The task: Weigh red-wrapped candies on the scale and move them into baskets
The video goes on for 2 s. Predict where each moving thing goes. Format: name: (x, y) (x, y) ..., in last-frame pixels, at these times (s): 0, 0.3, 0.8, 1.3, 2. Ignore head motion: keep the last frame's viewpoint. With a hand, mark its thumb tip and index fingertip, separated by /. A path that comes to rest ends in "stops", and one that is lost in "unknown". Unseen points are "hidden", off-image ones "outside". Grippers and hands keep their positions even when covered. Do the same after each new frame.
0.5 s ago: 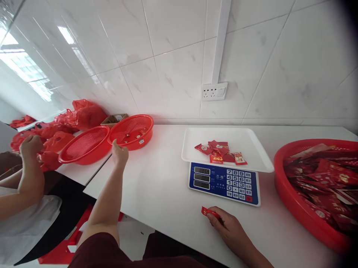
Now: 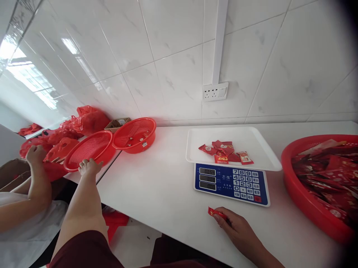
red plastic basket with sticker: (134, 135) (134, 135) (134, 135) (131, 133) (123, 143)
red plastic basket: (89, 150) (86, 168) (146, 190) (153, 146) (153, 146)
left hand: (103, 161)/(94, 161) (114, 163)/(109, 157) (156, 149)/(151, 145) (139, 147)/(130, 144) (134, 156)/(123, 156)

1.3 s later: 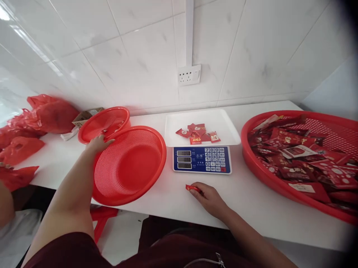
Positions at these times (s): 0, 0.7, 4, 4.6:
red plastic basket with sticker: (104, 124) (94, 136) (72, 146) (68, 149)
handful of red candy packets: (185, 132) (185, 132) (185, 132) (193, 131)
left hand: (116, 138)/(106, 136) (110, 149)/(98, 151) (110, 147)/(107, 151) (189, 139)/(203, 128)

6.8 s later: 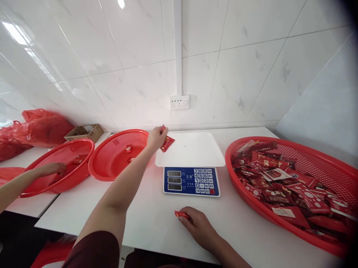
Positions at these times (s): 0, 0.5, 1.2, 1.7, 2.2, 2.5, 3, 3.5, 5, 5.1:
small bright red candy: (181, 214) (184, 201) (179, 147) stops
handful of red and yellow candy packets: (166, 141) (148, 149) (126, 159) stops
dark red patterned packet: hidden hidden hidden hidden hidden (211, 176) (175, 159) (171, 158) stops
pinkish red dotted packet: hidden hidden hidden hidden hidden hidden hidden (218, 176) (196, 157) (196, 157)
dark red packet with white label: hidden hidden hidden hidden hidden hidden hidden (209, 183) (212, 220) (212, 220)
left hand: (166, 129)/(165, 135) (146, 150)/(145, 143) (186, 198)/(190, 197) (185, 195)/(189, 195) (187, 196)/(191, 195) (213, 188)/(213, 171) (171, 163)/(178, 153) (209, 182)/(209, 177) (205, 213)/(209, 208) (205, 213)/(209, 209)
right hand: (180, 215)/(179, 220) (183, 201)/(179, 197) (249, 181)/(247, 162) (263, 182)/(253, 173) (274, 162)/(273, 158) (217, 168)/(213, 163) (230, 161)/(229, 154) (211, 160)/(213, 155) (258, 161)/(258, 158) (258, 161)/(260, 160)

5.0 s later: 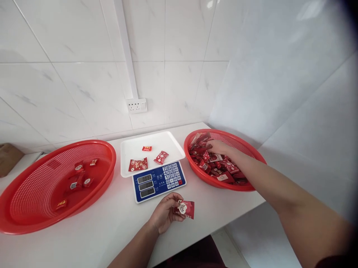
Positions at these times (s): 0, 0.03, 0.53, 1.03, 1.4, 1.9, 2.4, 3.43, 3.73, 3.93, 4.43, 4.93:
long red packet with gold lettering: hidden hidden (201, 137) (173, 141) (152, 153) stops
dark red packet with white label: hidden hidden hidden hidden hidden hidden hidden (209, 149) (189, 148) (174, 148) (155, 161) (155, 161)
dark red packet with white label: hidden hidden hidden hidden hidden hidden hidden hidden hidden (179, 136) (158, 139) (155, 136)
right hand: (204, 148)/(204, 146) (205, 148)/(205, 147) (198, 134)/(198, 136) (173, 139)/(170, 141) (169, 145)/(159, 140) (212, 173)/(202, 160) (208, 155)/(204, 151) (205, 142)/(208, 145) unknown

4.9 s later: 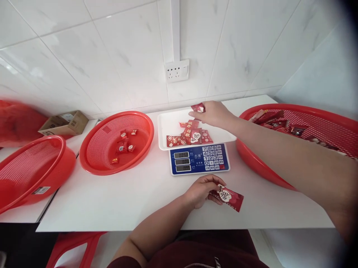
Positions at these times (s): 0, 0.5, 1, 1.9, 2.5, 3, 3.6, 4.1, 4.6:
small bright red candy: (183, 125) (183, 125) (183, 125) (183, 125) (183, 125) (182, 125) (181, 124) (209, 167) (209, 196)
dark red packet with white label: (230, 197) (230, 197) (230, 197) (225, 177) (297, 156) (239, 178) (223, 186) (229, 196) (215, 203)
dark red packet with white label: (199, 108) (186, 133) stops
shiny red and gold packet: hidden (210, 115) (240, 171) (236, 191) (287, 176) (246, 197) (232, 200) (240, 213) (226, 219)
left hand: (219, 189)/(224, 185) (220, 189)/(224, 185) (220, 189)/(224, 185) (212, 175)/(210, 166) unknown
right hand: (189, 115)/(198, 118) (201, 113)/(206, 119) (241, 164)/(234, 158) (235, 179)/(232, 179) (289, 168)/(298, 160) (250, 185)/(247, 182) (235, 190)/(229, 188) (233, 199)/(226, 189) (220, 205)/(209, 194)

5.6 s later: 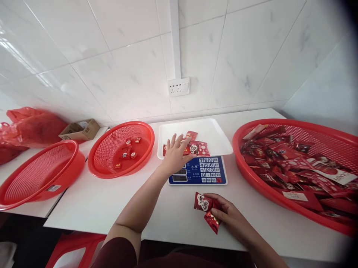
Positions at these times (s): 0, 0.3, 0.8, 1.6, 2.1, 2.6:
dark red patterned packet: (166, 150) (166, 150) (166, 150) (163, 142) (169, 139) (169, 139)
left hand: (195, 155)/(191, 139) (203, 152)/(199, 142) (209, 148)/(204, 138) (192, 146)/(185, 136) (196, 148)/(192, 143) (201, 147)/(197, 138)

